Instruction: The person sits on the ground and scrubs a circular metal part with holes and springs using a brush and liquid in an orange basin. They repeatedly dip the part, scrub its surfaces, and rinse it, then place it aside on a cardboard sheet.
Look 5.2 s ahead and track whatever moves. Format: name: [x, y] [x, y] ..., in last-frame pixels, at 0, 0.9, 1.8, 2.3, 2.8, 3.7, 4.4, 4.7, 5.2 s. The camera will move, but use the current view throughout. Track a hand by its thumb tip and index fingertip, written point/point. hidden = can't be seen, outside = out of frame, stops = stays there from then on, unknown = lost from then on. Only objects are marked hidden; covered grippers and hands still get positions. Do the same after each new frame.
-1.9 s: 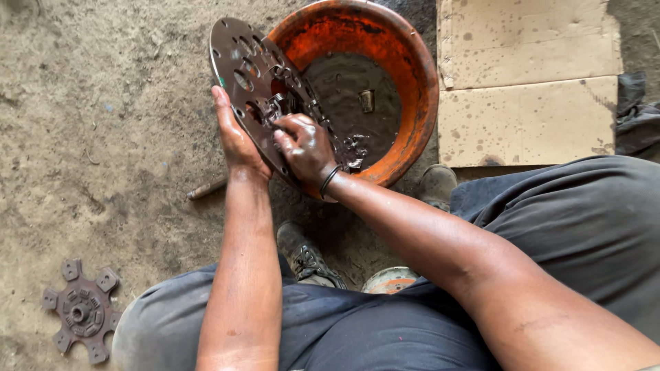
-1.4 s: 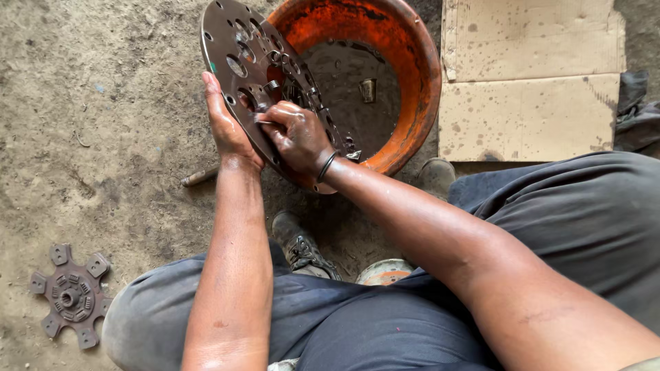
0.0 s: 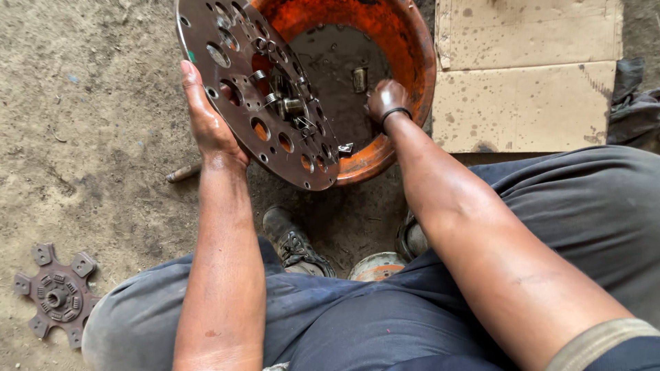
round perforated metal clutch plate with springs: [264, 87] [268, 71] [255, 134] [296, 71] [283, 80] [268, 90] [192, 156] [193, 167] [191, 176]
dark wet scrubbing rag: [370, 107] [331, 122] [236, 21] outside outside hidden hidden hidden hidden
left hand: [183, 72]/[189, 66] [169, 65]/[202, 46] [221, 79]/[257, 51] [284, 23]/[283, 6] [282, 46]/[294, 30] [301, 49]/[316, 62] [182, 65]/[226, 56] [150, 82]/[192, 50] [172, 66]/[208, 72]
right hand: [371, 97]/[377, 96] [339, 112]/[336, 115] [159, 14]/outside outside outside [289, 76]/[287, 69] [175, 134]/[199, 92] [204, 124]/[227, 110] [178, 134]/[179, 104]

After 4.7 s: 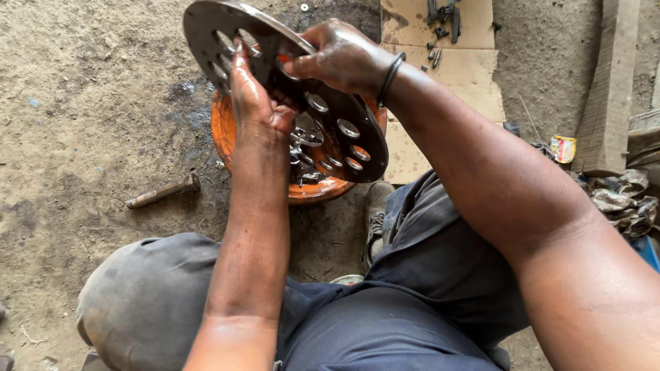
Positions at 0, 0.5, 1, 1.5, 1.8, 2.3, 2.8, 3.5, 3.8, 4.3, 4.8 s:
round perforated metal clutch plate with springs: [290, 91] [311, 74] [410, 5] [533, 34] [491, 74] [456, 99] [443, 107] [431, 95] [446, 125] stops
left hand: [236, 45]/[261, 39] [253, 40]/[283, 49] [309, 20]/[332, 46] [277, 42]/[286, 52] [274, 47]/[279, 56] [284, 66]/[286, 67] [288, 74]/[288, 75] [272, 96]/[271, 98] [275, 107]/[274, 112] [274, 84]/[281, 105] [326, 78]/[292, 63]
right hand: [290, 71]/[298, 72] [275, 72]/[268, 58] [386, 3]/[394, 12] outside [490, 68]/[492, 47] [417, 144]/[423, 119] [393, 160]/[402, 137] [387, 127]/[388, 126] [369, 94]/[373, 93] [287, 151]/[270, 122] [304, 124]/[304, 101]

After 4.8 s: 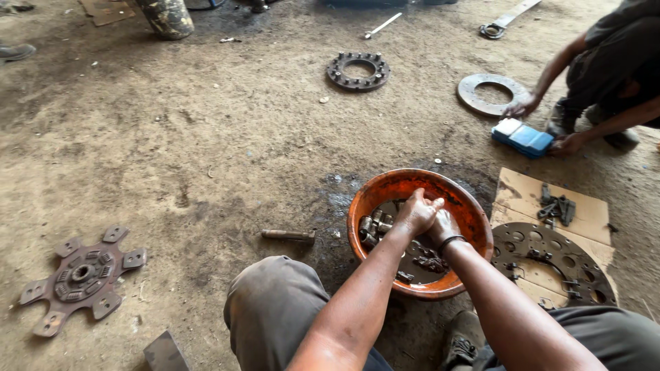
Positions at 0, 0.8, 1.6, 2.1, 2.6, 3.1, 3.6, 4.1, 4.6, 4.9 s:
left hand: [441, 201]/[418, 188] [420, 88]/[431, 98] [415, 169]/[423, 175] [412, 244]/[397, 247] [396, 286]/[394, 281] [394, 288]/[391, 281] [393, 287]/[390, 280] [393, 286]/[389, 278] [388, 284]/[385, 283] [386, 284]/[384, 280]
right hand: [413, 228]/[417, 214] [404, 200]/[350, 199] [447, 173]/[417, 172] [404, 242]/[408, 257] [397, 263]/[400, 270] [397, 264]/[400, 269] [399, 263]/[402, 267] [399, 261]/[402, 262] [397, 268]/[399, 270] [392, 264]/[394, 266]

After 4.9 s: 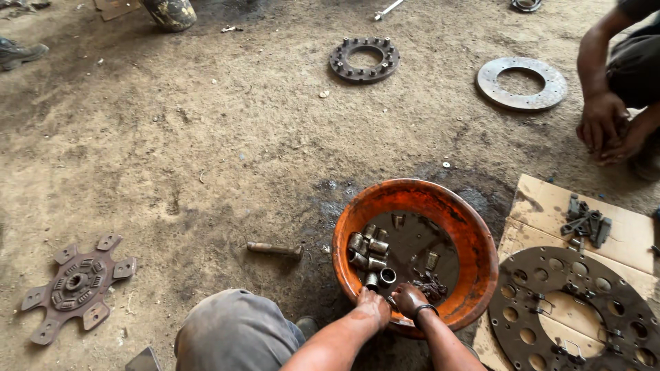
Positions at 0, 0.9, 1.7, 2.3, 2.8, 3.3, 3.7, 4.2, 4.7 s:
short cylindrical metal sleeve: hidden hidden hidden hidden hidden [384, 280] [386, 265] [376, 284] hidden
left hand: [384, 314]/[384, 308] [375, 324]/[375, 319] [379, 324]/[376, 316] [378, 285]/[371, 281] [379, 290]/[378, 286] [384, 267]/[374, 271] [383, 251]/[380, 260] [384, 271]/[374, 270] [388, 243]/[394, 254]
right hand: [392, 292]/[395, 294] [395, 293]/[400, 296] [391, 298]/[394, 299] [396, 303]/[399, 306] [403, 303]/[411, 276] [410, 297]/[417, 285] [404, 309]/[407, 306] [408, 298]/[408, 299] [392, 257]/[396, 259]

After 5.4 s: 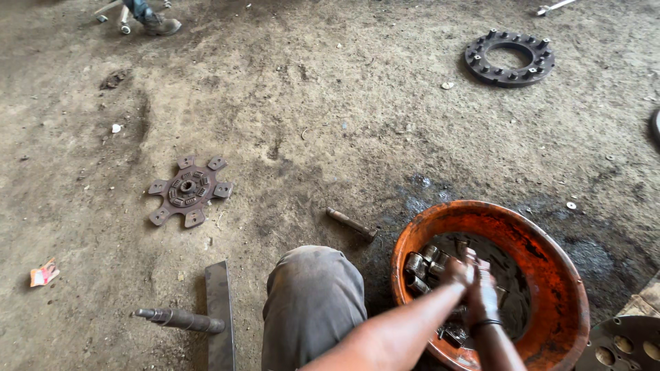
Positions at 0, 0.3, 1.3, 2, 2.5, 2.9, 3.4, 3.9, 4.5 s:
dark wet scrubbing rag: hidden hidden [500, 283] [493, 277] [480, 276] [469, 275] [457, 274] [470, 309] [468, 316]
short cylindrical metal sleeve: hidden hidden hidden hidden hidden hidden hidden [455, 290] [440, 285]
left hand: [479, 258]/[473, 270] [493, 267]/[488, 281] [494, 267]/[483, 281] [481, 255]/[476, 275] [484, 270]/[469, 278] [477, 265]/[466, 276] [446, 244]/[443, 258] [465, 269]/[458, 283] [447, 272]/[436, 271]
right hand: [487, 268]/[475, 266] [497, 271]/[488, 272] [501, 271]/[514, 287] [487, 279]/[497, 280] [481, 273]/[471, 274] [482, 278]/[474, 281] [455, 271]/[450, 276] [476, 303]/[478, 309] [465, 320]/[467, 319]

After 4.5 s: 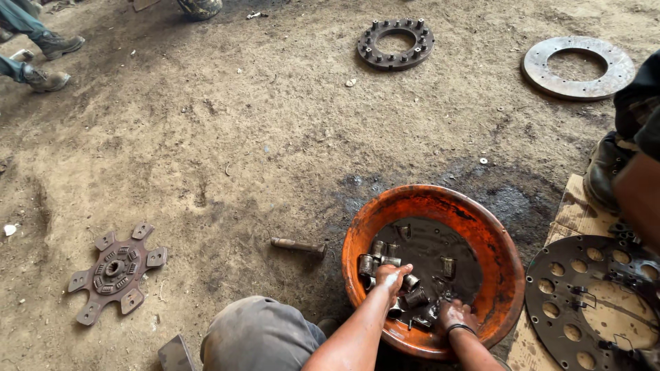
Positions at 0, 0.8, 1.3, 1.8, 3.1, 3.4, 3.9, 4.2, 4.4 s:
dark wet scrubbing rag: [443, 302] [445, 300] [445, 307] [449, 309] [455, 288] [461, 286] [462, 290] [452, 292] [449, 285]
short cylindrical metal sleeve: [409, 281] [403, 277] [403, 281] [407, 285] [418, 269] [421, 267] [428, 289] [432, 291] [431, 293]
left hand: [411, 266]/[402, 269] [403, 260]/[395, 265] [403, 262]/[396, 273] [407, 266]/[402, 276] [411, 251]/[413, 262] [409, 251]/[417, 261] [425, 269]/[427, 279] [434, 272]/[425, 284] [432, 275]/[423, 287]
right hand: [443, 305]/[446, 302] [458, 290]/[463, 286] [455, 291]/[457, 292] [449, 313]/[458, 308] [463, 277]/[460, 277] [478, 279]/[468, 281] [475, 284]/[466, 286] [457, 287]/[457, 290] [456, 287]/[458, 292]

